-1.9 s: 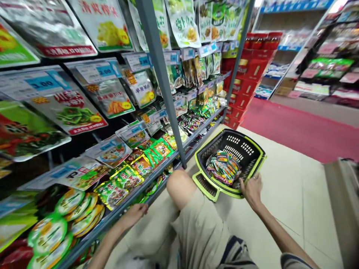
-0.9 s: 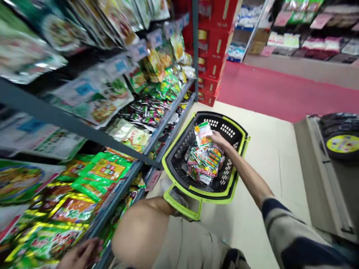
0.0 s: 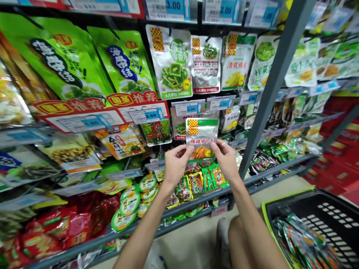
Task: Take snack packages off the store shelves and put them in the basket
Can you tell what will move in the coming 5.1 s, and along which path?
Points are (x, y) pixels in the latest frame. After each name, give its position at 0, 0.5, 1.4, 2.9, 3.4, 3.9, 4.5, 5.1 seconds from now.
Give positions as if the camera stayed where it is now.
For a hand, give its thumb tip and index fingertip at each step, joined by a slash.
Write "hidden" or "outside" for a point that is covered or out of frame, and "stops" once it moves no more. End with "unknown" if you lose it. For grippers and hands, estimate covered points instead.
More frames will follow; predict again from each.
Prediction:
silver and green dried radish packet: (201, 139) (211, 142) (210, 120) stops
silver and green dried radish packet: hidden hidden hidden hidden (322, 245) (301, 193) (198, 158) (212, 131)
left hand: (194, 147)/(194, 147) (207, 148)/(206, 149) (205, 126)/(202, 132) (196, 226)/(191, 225) (197, 225)/(191, 224) (220, 191)/(225, 196) (195, 169)/(198, 171) (210, 127)/(210, 129)
right hand: (212, 142)/(209, 141) (225, 141)/(222, 140) (222, 119)/(219, 119) unknown

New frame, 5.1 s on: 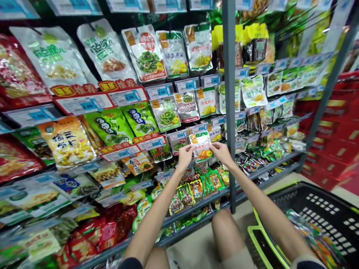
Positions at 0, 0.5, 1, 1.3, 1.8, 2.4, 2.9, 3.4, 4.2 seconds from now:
silver and green dried radish packet: (201, 146) (208, 161) (201, 139) stops
silver and green dried radish packet: hidden hidden hidden hidden hidden hidden hidden (303, 226) (201, 188)
left hand: (196, 145)/(197, 146) (205, 162)/(205, 164) (194, 139)/(195, 138) (194, 140)/(194, 139) (196, 144)/(194, 146) (201, 170)/(205, 173) (194, 221)/(189, 222) (198, 220)/(194, 224) unknown
right hand: (209, 145)/(209, 146) (218, 160)/(217, 162) (208, 136)/(207, 139) (207, 136)/(206, 139) (209, 135)/(207, 134) (248, 161)/(243, 162) unknown

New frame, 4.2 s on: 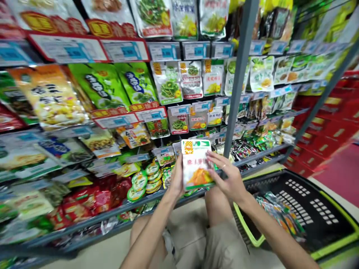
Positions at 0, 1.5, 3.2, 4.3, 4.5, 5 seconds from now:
silver and green dried radish packet: (197, 162) (197, 119) (195, 114) hidden hidden hidden
silver and green dried radish packet: hidden hidden (269, 202) (199, 127) (199, 119) (199, 120)
right hand: (208, 172)/(205, 156) (207, 114)/(205, 117) (271, 206)/(274, 207) (209, 126)/(207, 127) (208, 116)/(205, 116) (208, 113)/(206, 116)

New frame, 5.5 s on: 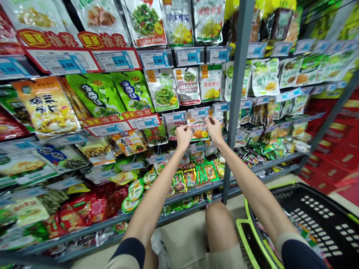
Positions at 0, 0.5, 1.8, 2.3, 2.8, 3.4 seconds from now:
silver and green dried radish packet: hidden hidden hidden hidden (286, 224) (222, 189)
left hand: (190, 125)/(192, 125) (189, 126)/(191, 126) (195, 114)/(196, 119) unknown
right hand: (206, 117)/(204, 119) (204, 115)/(202, 119) (210, 112)/(208, 117) (273, 183)/(271, 189) (283, 221)/(289, 224) (217, 239)/(218, 209)

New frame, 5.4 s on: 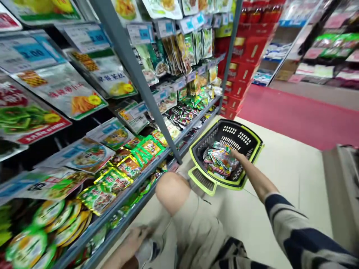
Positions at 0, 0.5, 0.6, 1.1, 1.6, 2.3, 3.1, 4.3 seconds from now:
silver and green dried radish packet: hidden (217, 155) (213, 154) (185, 142) (109, 151) (83, 97) (82, 97) (79, 86)
left hand: (151, 225)/(148, 230) (146, 217)/(148, 213) (145, 217)/(147, 212) (113, 207)/(135, 187) outside/(26, 180) (14, 84)/(38, 88) outside/(30, 84) (125, 231)/(121, 234)
right hand: (223, 145)/(227, 148) (213, 163)/(216, 161) unknown

